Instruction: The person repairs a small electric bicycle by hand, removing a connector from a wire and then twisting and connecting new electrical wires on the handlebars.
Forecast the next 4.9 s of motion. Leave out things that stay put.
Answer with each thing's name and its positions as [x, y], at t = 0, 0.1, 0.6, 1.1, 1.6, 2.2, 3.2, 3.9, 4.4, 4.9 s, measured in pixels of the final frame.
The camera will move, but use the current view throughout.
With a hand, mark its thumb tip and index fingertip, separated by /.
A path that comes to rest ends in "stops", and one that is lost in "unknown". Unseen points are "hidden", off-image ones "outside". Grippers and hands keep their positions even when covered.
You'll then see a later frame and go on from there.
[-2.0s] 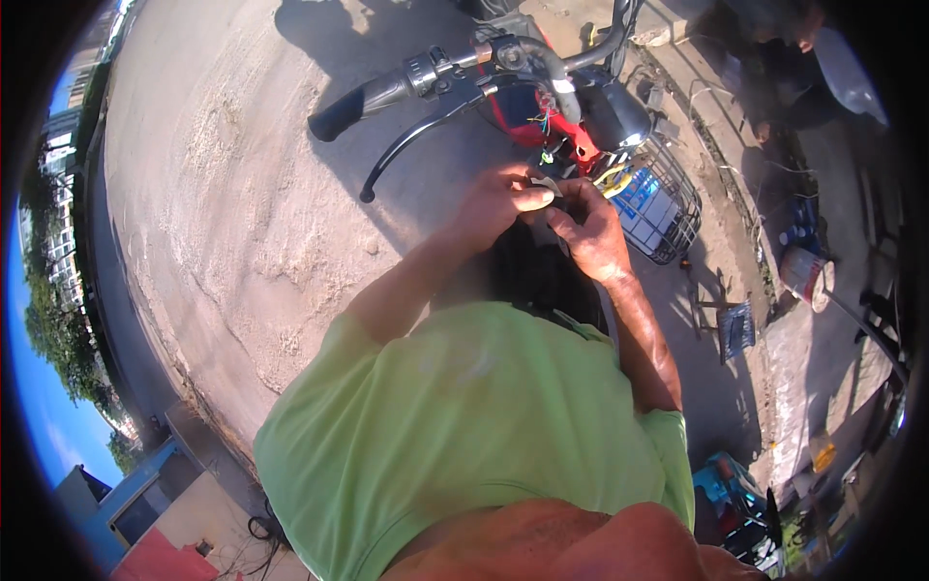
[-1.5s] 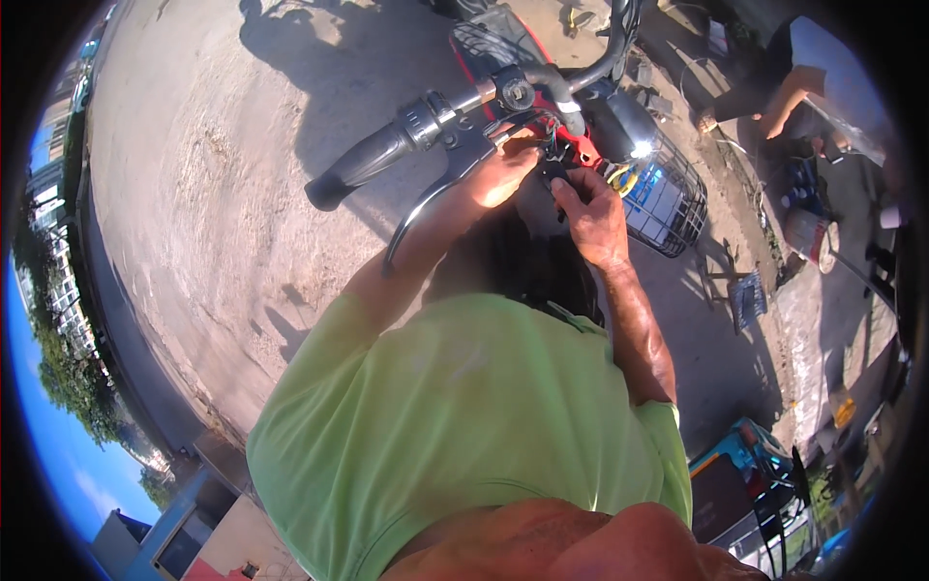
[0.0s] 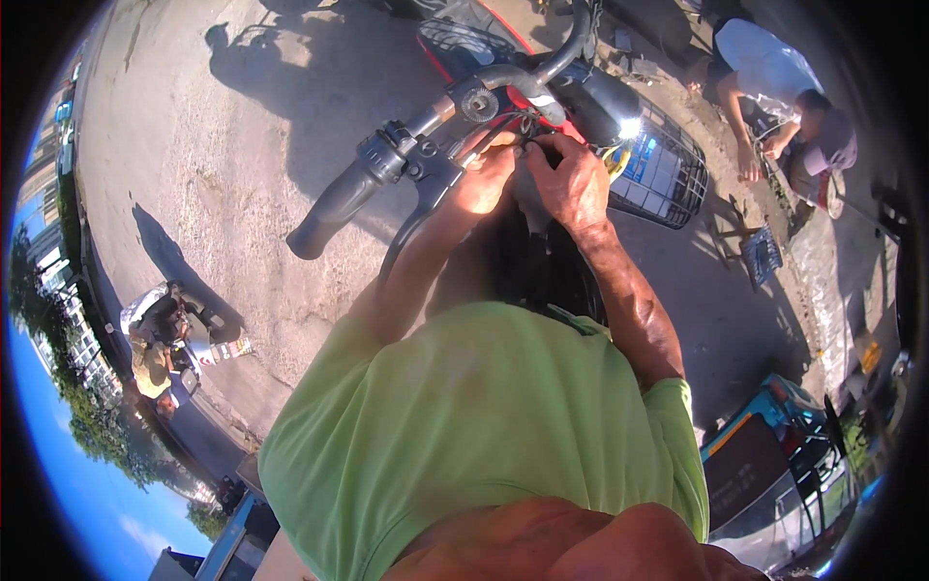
left hand: [513, 153]/[518, 138] [512, 153]/[517, 137] [508, 153]/[512, 135] [514, 152]/[515, 141] [513, 167]/[516, 151] [511, 153]/[514, 149] [511, 145]/[521, 137] [507, 147]/[517, 142] [507, 154]/[516, 154] [505, 155]/[510, 159]
right hand: [532, 149]/[540, 144] [530, 151]/[535, 146] [522, 156]/[525, 144] [524, 156]/[524, 146] [523, 156]/[524, 147] [526, 159]/[527, 154] [534, 175]/[535, 166] [533, 174]/[538, 165] [530, 180]/[531, 171] [531, 174]/[529, 163]

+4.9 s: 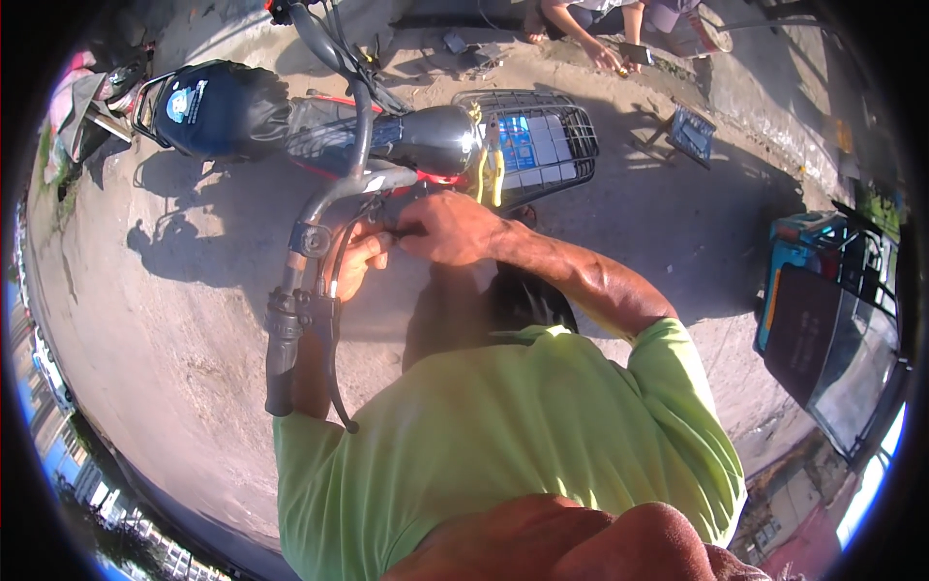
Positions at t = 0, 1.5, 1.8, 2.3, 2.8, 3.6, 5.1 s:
small black electrical part with wire leads: [412, 229] hidden [422, 265] [481, 268] stops
thin coloured bicycle wires: [382, 214] [365, 213] [367, 202] [380, 211] stops
left hand: [384, 241]/[392, 240] [375, 222]/[373, 215] [363, 214]/[364, 208] [379, 223]/[380, 225] [389, 220]/[393, 221] [384, 227]/[389, 230] [391, 229]/[392, 230]
right hand: [412, 244]/[408, 233] [398, 295]/[396, 288] [420, 271]/[419, 272] [478, 265]/[478, 271] stops

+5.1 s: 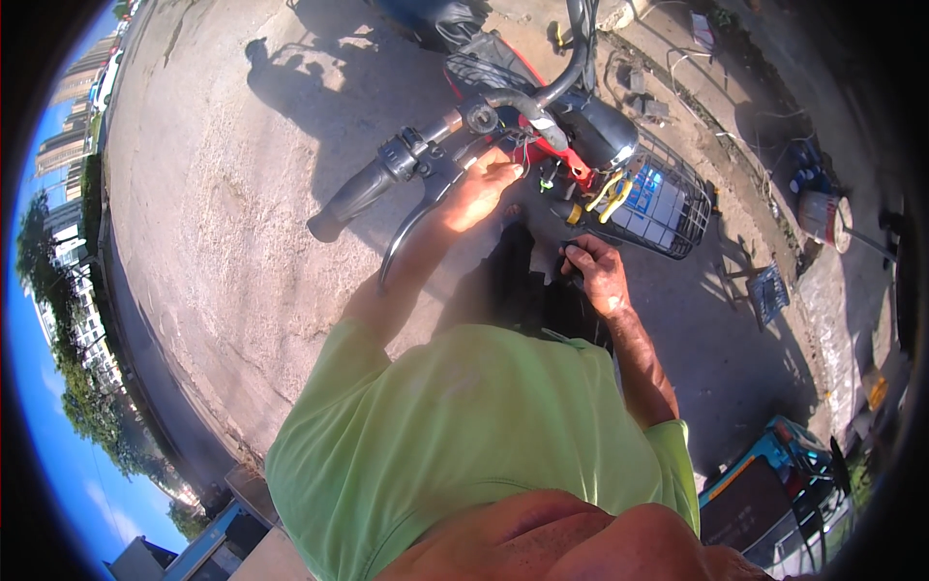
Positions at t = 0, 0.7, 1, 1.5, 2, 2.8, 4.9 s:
small black electrical part with wire leads: [569, 253] [567, 227] [566, 216] [539, 164] [538, 166] [549, 171] [526, 166]
left hand: [519, 170]/[519, 172] [497, 171]/[500, 155] [510, 193]/[518, 182] [515, 171]/[517, 156] [514, 168]/[518, 155] [516, 164]/[526, 156] [494, 166]/[497, 143]

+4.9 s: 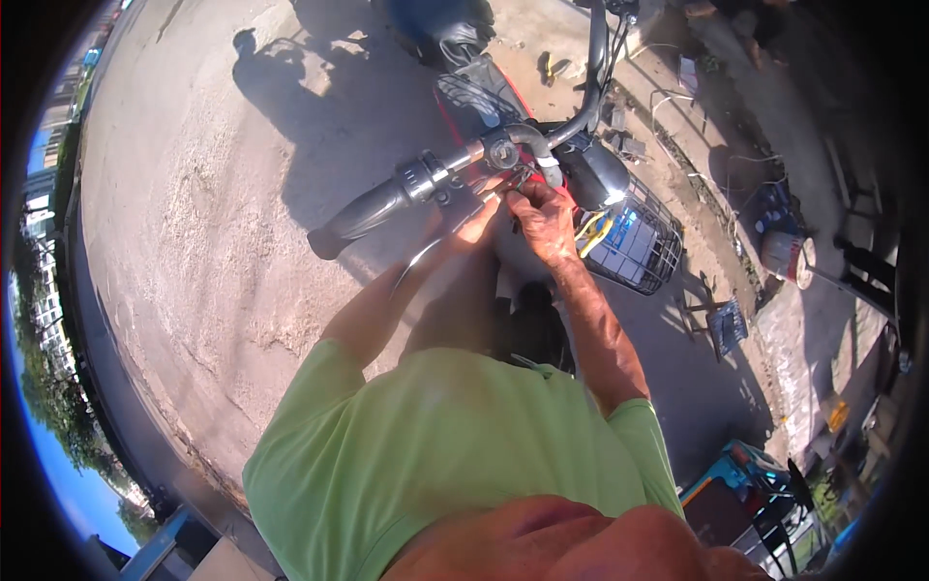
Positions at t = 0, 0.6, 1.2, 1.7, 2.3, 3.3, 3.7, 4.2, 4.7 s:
small black electrical part with wire leads: [528, 199] [537, 200] [538, 203] [535, 204] [537, 206] [540, 209] [542, 209] [539, 213] [536, 217]
left hand: [498, 194]/[506, 172] [495, 190]/[496, 179] [510, 195]/[516, 195] [505, 214]/[518, 201] [507, 197]/[511, 195] [514, 200]/[525, 193] stops
right hand: [516, 194]/[516, 201] [519, 200]/[519, 198] [523, 200]/[520, 204] [520, 197]/[515, 199] [525, 199]/[521, 205] [534, 211]/[530, 207] [537, 209]/[537, 207] [531, 219]/[534, 217] [529, 224]/[533, 211]

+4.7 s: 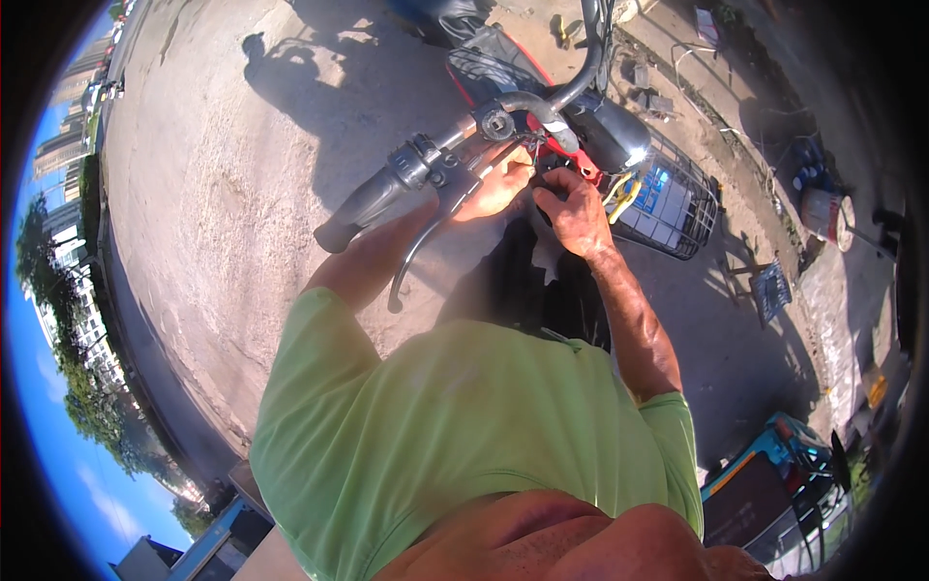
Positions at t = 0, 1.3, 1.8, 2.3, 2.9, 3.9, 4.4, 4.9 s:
left hand: [526, 170]/[526, 165] [517, 171]/[522, 173] [519, 175]/[524, 170] [518, 174]/[524, 169] [504, 179]/[516, 164] [520, 172]/[530, 163] [517, 169]/[528, 163] [529, 167]/[528, 161]
right hand: [539, 194]/[544, 181] [535, 181]/[536, 178] [548, 188]/[547, 182] [528, 179]/[531, 175] [519, 173]/[527, 175] [532, 177]/[529, 174] [538, 175]/[537, 179] [541, 183]/[543, 177]

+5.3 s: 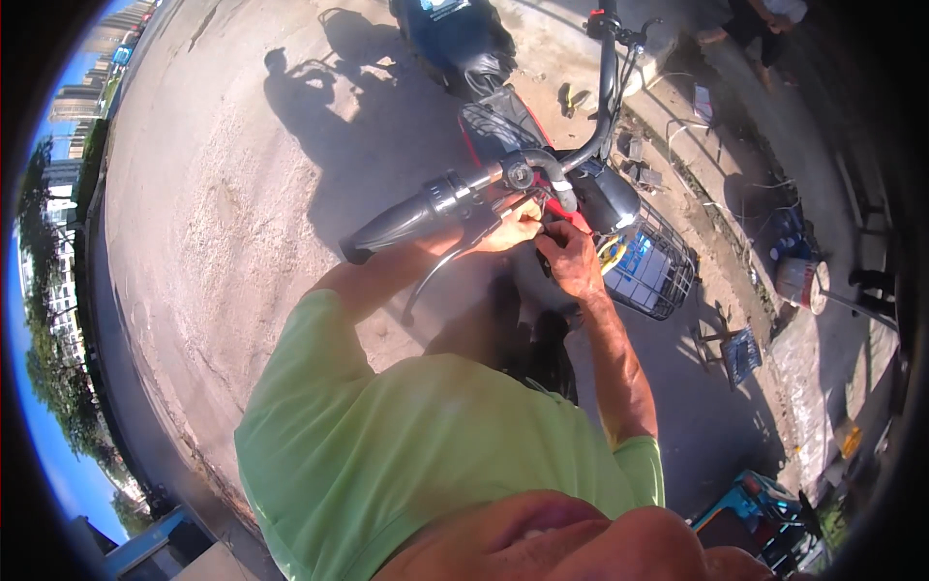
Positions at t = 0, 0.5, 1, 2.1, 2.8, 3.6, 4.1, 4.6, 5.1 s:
small black electrical part with wire leads: [553, 237] hidden hidden [561, 270] [579, 320] [577, 332] [570, 323] [564, 328] [556, 265]
left hand: [527, 219]/[529, 215] [533, 226]/[536, 223] [545, 221]/[549, 216] [516, 198]/[535, 192] [541, 212]/[537, 214] [536, 210]/[534, 213] [542, 216]/[539, 219] [544, 217]/[541, 216] [517, 233]/[512, 206]
right hand: [539, 238]/[541, 234] [535, 238]/[539, 236] [538, 243]/[541, 237] [554, 261]/[553, 268] [581, 308]/[574, 320] [580, 313]/[573, 322] [568, 311]/[561, 305] [563, 312]/[551, 304] [548, 263]/[544, 257]

